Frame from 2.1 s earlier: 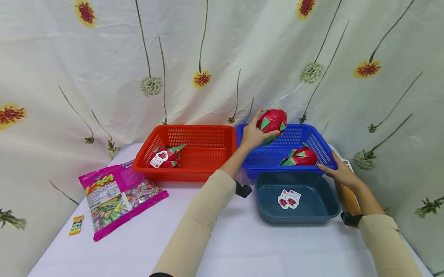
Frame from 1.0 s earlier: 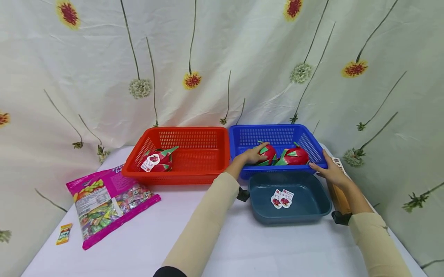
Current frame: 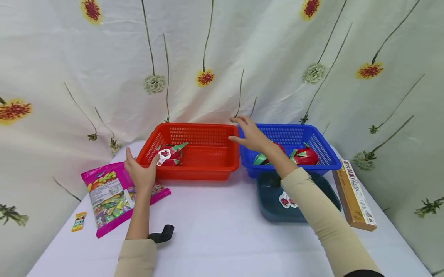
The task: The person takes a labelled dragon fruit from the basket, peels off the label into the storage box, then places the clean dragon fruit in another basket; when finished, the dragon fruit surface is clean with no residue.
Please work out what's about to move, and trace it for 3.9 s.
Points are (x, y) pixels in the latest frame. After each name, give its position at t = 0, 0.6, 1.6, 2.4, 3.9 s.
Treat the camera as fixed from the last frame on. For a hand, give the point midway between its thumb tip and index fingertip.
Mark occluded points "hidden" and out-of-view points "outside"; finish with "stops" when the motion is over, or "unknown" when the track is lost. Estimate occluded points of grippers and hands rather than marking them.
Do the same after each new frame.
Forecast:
red dragon fruit with green scales: (171, 156) (171, 156) (178, 153) (185, 151) (218, 226)
white and red fruit label: (163, 156) (163, 156) (172, 151) (181, 146) (213, 225)
left hand: (135, 150) (137, 159) stops
right hand: (222, 130) (160, 145) (168, 150) (175, 149) (209, 223)

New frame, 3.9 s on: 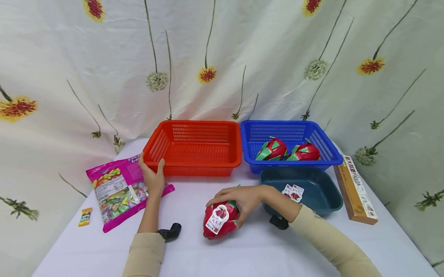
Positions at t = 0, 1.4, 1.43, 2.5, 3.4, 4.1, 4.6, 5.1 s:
red dragon fruit with green scales: (221, 219) (228, 214) (227, 214) (224, 215) (222, 203) stops
white and red fruit label: (217, 219) (238, 208) (238, 207) (233, 206) (227, 203) stops
left hand: (144, 155) (144, 155) (144, 155) (134, 147) (214, 202) stops
right hand: (213, 216) (224, 206) (224, 206) (226, 208) (222, 201) (224, 197) stops

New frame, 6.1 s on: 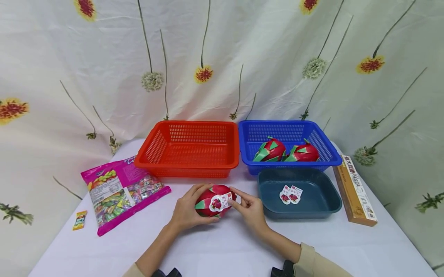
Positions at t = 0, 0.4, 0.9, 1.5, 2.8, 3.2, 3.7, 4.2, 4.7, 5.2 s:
white and red fruit label: (221, 202) (221, 204) (224, 205) (279, 189) (297, 193) stops
right hand: (221, 195) (221, 197) (226, 202) (281, 181) (287, 191) (288, 189) (287, 191) (289, 187) (321, 138) (318, 151)

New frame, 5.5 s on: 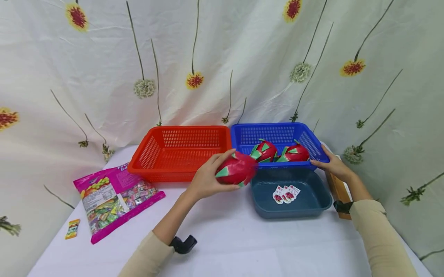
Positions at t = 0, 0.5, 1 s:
red dragon fruit with green scales: (236, 169) (279, 136) hidden
left hand: (228, 168) (270, 134) unknown

